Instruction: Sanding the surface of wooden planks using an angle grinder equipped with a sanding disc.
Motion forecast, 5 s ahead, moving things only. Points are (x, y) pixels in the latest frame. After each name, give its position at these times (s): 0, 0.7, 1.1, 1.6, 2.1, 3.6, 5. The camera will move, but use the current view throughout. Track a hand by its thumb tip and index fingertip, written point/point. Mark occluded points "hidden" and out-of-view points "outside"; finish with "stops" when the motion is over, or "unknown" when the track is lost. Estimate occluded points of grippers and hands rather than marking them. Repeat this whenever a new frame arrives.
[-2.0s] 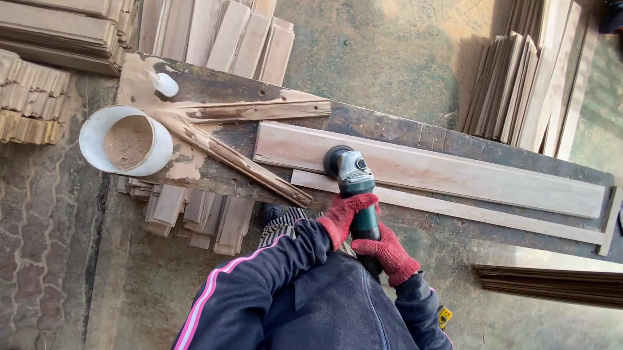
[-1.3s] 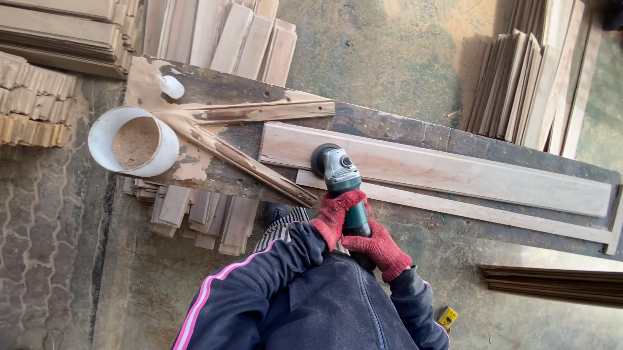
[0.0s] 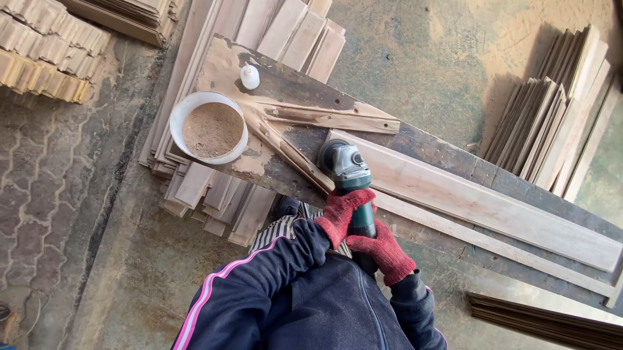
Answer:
teal angle grinder with sanding disc: (353, 183) (350, 185) (385, 193) (353, 180) (403, 193) (396, 190) (435, 219)
left hand: (374, 195)/(368, 191) (381, 194)/(367, 197) (403, 207)/(392, 199) (373, 188)/(369, 190) (420, 205)/(408, 199) (406, 203)/(397, 197) (430, 236)/(423, 223)
right hand: (342, 240)/(352, 228) (338, 244)/(349, 230) (358, 246)/(368, 239) (342, 233)/(352, 222) (382, 239)/(392, 234) (382, 240)/(388, 227) (411, 259)/(417, 250)

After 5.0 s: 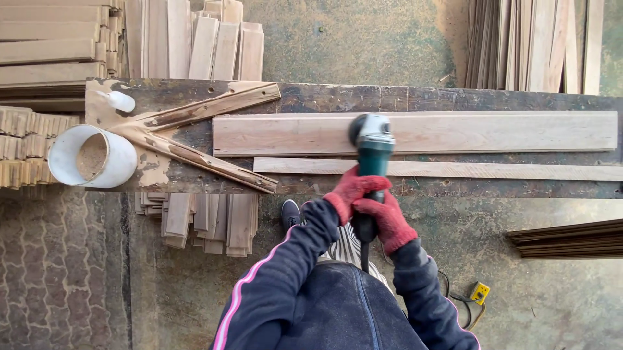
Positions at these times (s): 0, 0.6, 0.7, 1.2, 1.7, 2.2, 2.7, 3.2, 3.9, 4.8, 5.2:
teal angle grinder with sanding disc: (373, 158) (286, 164) (268, 166) (362, 152) (356, 151) (261, 154) (392, 138) (451, 134) (315, 164) (460, 160) (416, 166)
left hand: (382, 178)/(377, 169) (304, 179)/(297, 169) (291, 179)/(282, 171) (373, 168)/(372, 165) (370, 167)/(365, 160) (287, 162)/(280, 157) (404, 152)/(396, 144) (462, 152)/(447, 146) (340, 175)/(322, 171) (479, 184)/(459, 174) (435, 185)/(418, 176)
right hand: (349, 206)/(357, 196) (277, 216)/(284, 195) (263, 217)/(273, 196) (343, 201)/(352, 190) (336, 199)/(345, 187) (261, 197)/(270, 183) (379, 181)/(385, 170) (434, 173)/(439, 165) (316, 210)/(321, 190) (443, 208)/(448, 198) (405, 216)/(411, 205)

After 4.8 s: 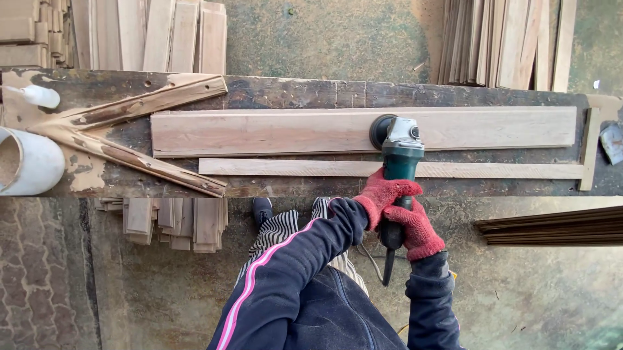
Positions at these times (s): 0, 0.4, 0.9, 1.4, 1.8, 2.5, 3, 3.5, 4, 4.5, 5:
teal angle grinder with sanding disc: (400, 163) (356, 169) (250, 174) (310, 173) (370, 177) (272, 175) (233, 171) (363, 171) (305, 175) (221, 179) (334, 150)
left hand: (418, 189)/(403, 176) (374, 190)/(362, 179) (276, 184)/(270, 176) (330, 190)/(326, 180) (387, 201)/(378, 187) (299, 190)/(292, 179) (265, 184)/(260, 175) (372, 200)/(368, 186) (328, 196)/(321, 184) (251, 186)/(246, 180) (353, 172)/(346, 159)
right hand: (379, 215)/(387, 204) (342, 223)/(350, 211) (244, 231)/(253, 211) (296, 230)/(305, 215) (348, 231)/(357, 219) (262, 236)/(271, 215) (231, 228)/(239, 208) (353, 225)/(354, 211) (295, 237)/(303, 222) (217, 232)/(229, 208) (317, 203)/(326, 189)

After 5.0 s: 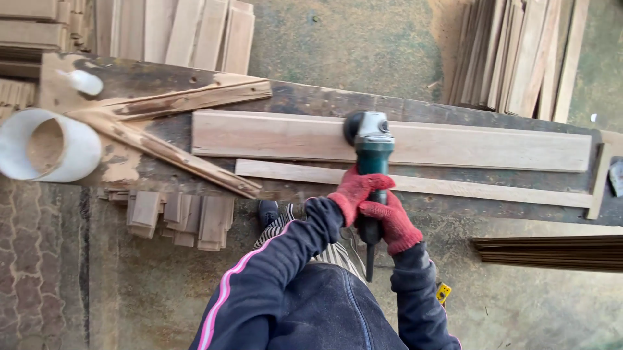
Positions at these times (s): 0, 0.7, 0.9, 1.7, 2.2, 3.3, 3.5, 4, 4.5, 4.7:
teal angle grinder with sanding disc: (373, 160) (397, 162) (354, 162) (329, 166) (461, 175) (444, 173) (426, 172) (446, 173) (320, 174) (304, 180)
left hand: (388, 184)/(379, 170) (411, 184)/(399, 173) (373, 182)/(362, 172) (350, 183)/(339, 174) (469, 199)/(457, 185) (463, 196)/(444, 181) (448, 195)/(429, 182) (458, 194)/(441, 182) (343, 190)/(327, 184) (337, 190)/(318, 186)
right hand: (355, 212)/(363, 199) (378, 215)/(385, 203) (342, 216)/(349, 203) (324, 214)/(329, 194) (440, 219)/(444, 209) (436, 223)/(438, 209) (430, 224)/(430, 207) (434, 224)/(436, 211) (318, 232)/(323, 203) (306, 235)/(311, 209)

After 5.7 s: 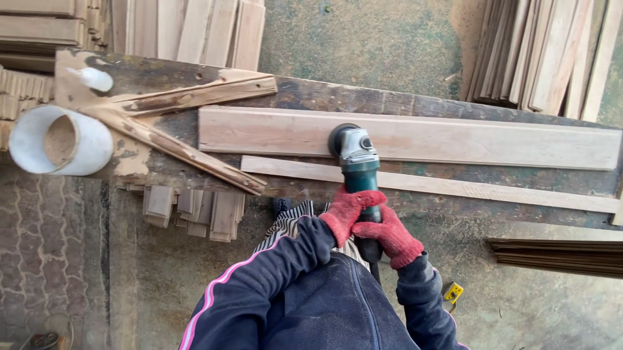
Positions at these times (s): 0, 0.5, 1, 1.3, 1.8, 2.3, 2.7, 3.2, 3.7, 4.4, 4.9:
teal angle grinder with sanding disc: (360, 176) (266, 171) (375, 176) (387, 176) (300, 164) (349, 160) (499, 224) outside (546, 293) (438, 206) (368, 172)
left hand: (381, 197)/(370, 183) (298, 181)/(288, 180) (397, 198)/(385, 187) (402, 196)/(392, 184) (323, 179)/(320, 174) (368, 175)/(368, 173) (494, 264)/(495, 230) (401, 168)/(403, 124) (427, 153)/(414, 122) (203, 129)/(197, 118) (387, 192)/(382, 184)
right hand: (347, 234)/(354, 214) (264, 225)/(273, 198) (354, 224)/(363, 217) (366, 219)/(373, 214) (295, 213)/(303, 196) (340, 206)/(345, 184) (450, 247)/(464, 230) outside/(513, 327) (506, 313)/(504, 277) (415, 240)/(409, 208) (354, 229)/(357, 206)

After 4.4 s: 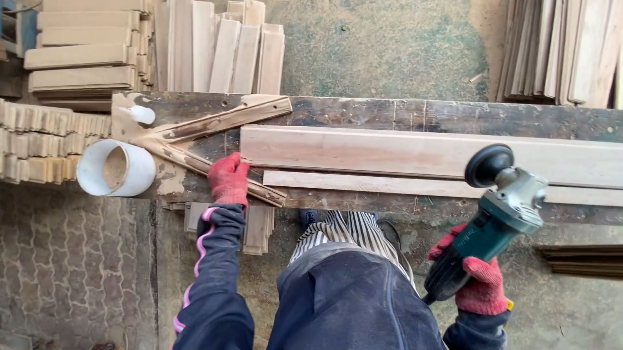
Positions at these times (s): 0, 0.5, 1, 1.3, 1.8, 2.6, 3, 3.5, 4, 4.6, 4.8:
teal angle grinder with sanding disc: (490, 226) (408, 194) (412, 190) (443, 185) (521, 193) (395, 173) (347, 183) (444, 178) (489, 175) (410, 185) (454, 186)
left hand: (245, 165)/(238, 156) (430, 213)/(423, 203) (444, 204)/(426, 194) (477, 204)/(457, 191) (547, 218)/(520, 198) (415, 185)/(403, 174) (376, 197)/(363, 189) (465, 200)/(449, 187) (504, 200)/(484, 184) (434, 199)/(416, 190) (472, 207)/(454, 194)
right hand: (468, 263)/(457, 229) (400, 255)/(402, 230) (415, 252)/(420, 231) (435, 246)/(443, 228) (493, 244)/(501, 234) (382, 228)/(393, 213) (345, 231)/(356, 208) (435, 228)/(443, 213) (473, 227)/(482, 216) (413, 241)/(417, 214) (441, 241)/(449, 224)

